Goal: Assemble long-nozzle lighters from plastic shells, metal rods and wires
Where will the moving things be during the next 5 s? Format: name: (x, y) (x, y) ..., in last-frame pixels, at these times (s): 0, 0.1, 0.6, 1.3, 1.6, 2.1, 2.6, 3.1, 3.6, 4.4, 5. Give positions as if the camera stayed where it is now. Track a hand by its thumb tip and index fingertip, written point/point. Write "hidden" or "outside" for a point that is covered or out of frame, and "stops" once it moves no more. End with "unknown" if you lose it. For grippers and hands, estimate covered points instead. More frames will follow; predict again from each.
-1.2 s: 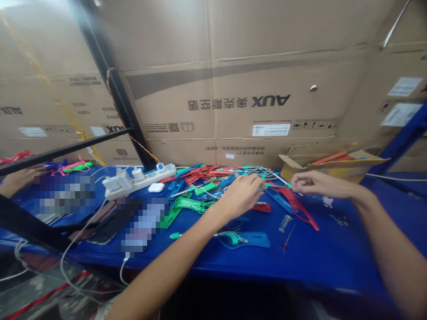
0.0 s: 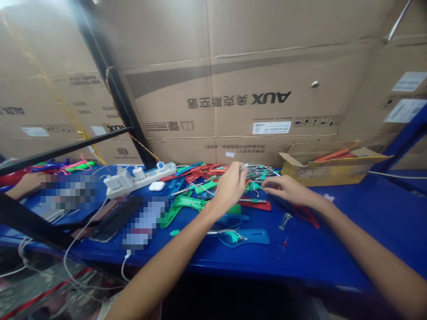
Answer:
small clear gas tank: (244, 169) (244, 169) (246, 172) (259, 179) (259, 180) (260, 180) (262, 182) (264, 183) (263, 175) (258, 236) (260, 235)
left hand: (246, 170)/(246, 173) (247, 171)/(247, 173) (251, 175)/(250, 175) (261, 181)/(258, 183) (261, 181)/(259, 183) (262, 182)/(259, 183) (262, 184)/(261, 184) (262, 184)/(262, 185) (262, 175)/(261, 179) (237, 231)/(237, 232) (230, 231)/(242, 228)
right hand: (263, 189)/(264, 191) (264, 191)/(265, 193) (267, 191)/(266, 194) (267, 178)/(266, 178) (267, 179)/(261, 174) (267, 180)/(262, 172) (267, 182)/(270, 180) (267, 183)/(272, 182) (265, 181)/(257, 174) (254, 243)/(251, 239) (258, 240)/(254, 236)

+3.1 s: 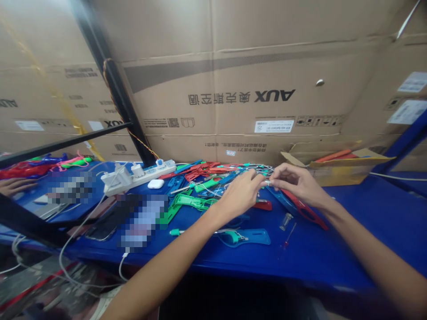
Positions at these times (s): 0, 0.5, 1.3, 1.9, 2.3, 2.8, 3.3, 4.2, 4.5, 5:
small clear gas tank: (266, 182) (265, 175) (259, 236) (261, 235) (250, 236) stops
left hand: (264, 183)/(263, 184) (265, 174)/(263, 179) (237, 231)/(237, 232) (231, 231)/(243, 228) (230, 232)/(239, 236) (233, 237)/(240, 238) (233, 236)/(238, 239) stops
right hand: (270, 183)/(274, 182) (267, 180)/(259, 173) (255, 244)/(252, 239) (259, 241)/(255, 236) (250, 244)/(246, 240) stops

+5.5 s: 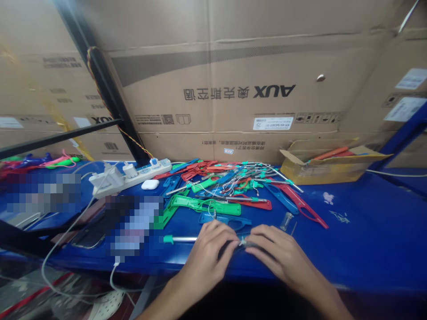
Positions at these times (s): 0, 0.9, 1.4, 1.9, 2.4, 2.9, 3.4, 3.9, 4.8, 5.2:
blue lighter body with metal nozzle and green trigger: (240, 244) (239, 244) (241, 243) (235, 241) (233, 241) (233, 239) (233, 240) (233, 240) stops
left hand: (237, 242)/(242, 247) (235, 242)/(241, 250) (236, 244)/(242, 245) (212, 238)/(216, 237) (214, 238)/(216, 241) (209, 240)/(224, 236) (204, 241)/(226, 237) (210, 239)/(222, 238) stops
right hand: (251, 249)/(245, 245) (250, 251)/(243, 246) (251, 249)/(244, 243) (249, 245)/(243, 241) (250, 245)/(243, 241) (250, 237)/(242, 232) (251, 235)/(244, 232) (253, 238)/(243, 236) (258, 242)/(236, 240) (244, 258)/(233, 240)

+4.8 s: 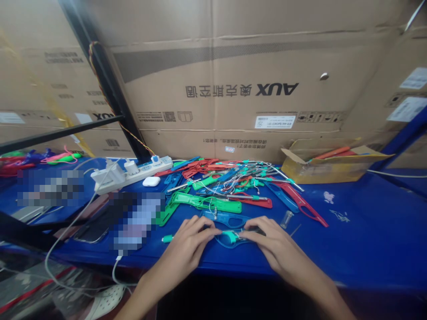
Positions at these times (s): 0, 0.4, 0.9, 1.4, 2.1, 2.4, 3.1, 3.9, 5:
blue lighter body with metal nozzle and green trigger: (233, 238) (231, 239) (231, 240) (233, 241) (234, 242) (235, 241) (234, 238) (239, 237) (240, 245)
blue plastic cover shell half: (229, 220) (229, 220) (229, 220) (229, 220) (229, 220) (229, 220) (229, 220) (253, 215) (247, 240)
small clear gas tank: (244, 236) hidden hidden hidden (249, 239) (251, 239) (251, 236) (258, 235) hidden
green nozzle collar: (167, 239) (168, 238) (169, 239) (170, 238) (170, 239) (170, 239) (170, 230) (173, 233) (175, 233)
left hand: (210, 236)/(224, 235) (211, 239)/(224, 237) (212, 239)/(225, 239) (209, 241)/(223, 239) (215, 241)/(222, 232) (214, 241)/(221, 235) (210, 234)/(217, 229) (211, 235)/(218, 229) (243, 263)/(247, 231)
right hand: (258, 240)/(236, 237) (244, 255)/(233, 238) (244, 256)/(231, 238) (243, 252)/(236, 242) (253, 238)/(248, 232) (256, 233)/(251, 233) (249, 239)/(243, 224) (275, 219)/(272, 215) (256, 253)/(248, 226)

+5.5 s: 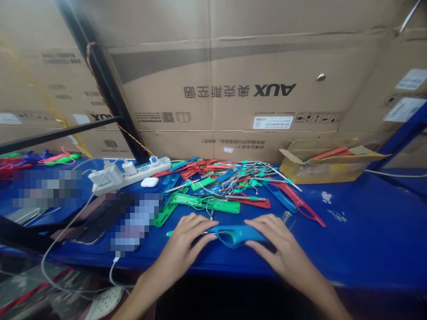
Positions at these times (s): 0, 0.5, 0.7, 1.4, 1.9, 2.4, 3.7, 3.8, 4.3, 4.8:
blue lighter body with metal nozzle and green trigger: (237, 238) (236, 239) (236, 240) (236, 239) (236, 239) (235, 238) (232, 224) (233, 225) (237, 225) (238, 229)
blue plastic cover shell half: (240, 233) (239, 235) (239, 235) (238, 235) (238, 235) (236, 234) (236, 223) (237, 224) (241, 223) (242, 227)
green nozzle collar: (169, 234) (170, 234) (170, 234) (172, 233) (172, 234) (171, 239) (169, 202) (170, 202) (165, 222) (166, 228)
left hand: (216, 235)/(221, 226) (216, 234)/(220, 229) (217, 235)/(221, 231) (216, 234)/(222, 229) (216, 234)/(222, 232) (217, 233)/(221, 233) (207, 217)/(215, 209) (206, 218)/(213, 209) (212, 226)/(217, 220) (217, 232)/(221, 224)
right hand: (249, 242)/(243, 225) (248, 244)/(243, 231) (248, 245)/(243, 229) (247, 240)/(242, 230) (248, 239)/(241, 231) (246, 237)/(240, 229) (260, 238)/(250, 224) (261, 239)/(251, 227) (272, 231)/(268, 218) (260, 235)/(259, 220)

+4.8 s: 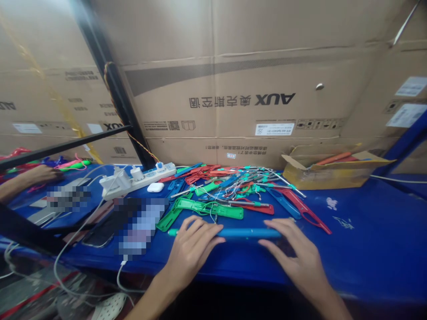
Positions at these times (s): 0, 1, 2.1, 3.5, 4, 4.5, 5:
blue lighter body with metal nozzle and green trigger: (242, 235) (259, 240) (243, 246) (240, 246) (241, 243) (241, 241) (243, 239)
blue plastic cover shell half: (246, 232) (262, 239) (245, 244) (245, 244) (245, 241) (245, 239) (247, 237)
green nozzle collar: (172, 232) (187, 206) hidden (214, 240) stops
left hand: (221, 237)/(225, 229) (217, 227)/(221, 222) (235, 248)/(238, 235) (219, 245)/(220, 241) (220, 244)/(219, 240) (221, 244)/(220, 238) (221, 245)/(222, 237)
right hand: (264, 240)/(262, 226) (274, 230)/(273, 240) (256, 244)/(253, 239) (353, 227)/(341, 221) (345, 227)/(342, 230) (352, 225)/(353, 227) (276, 233)/(266, 224)

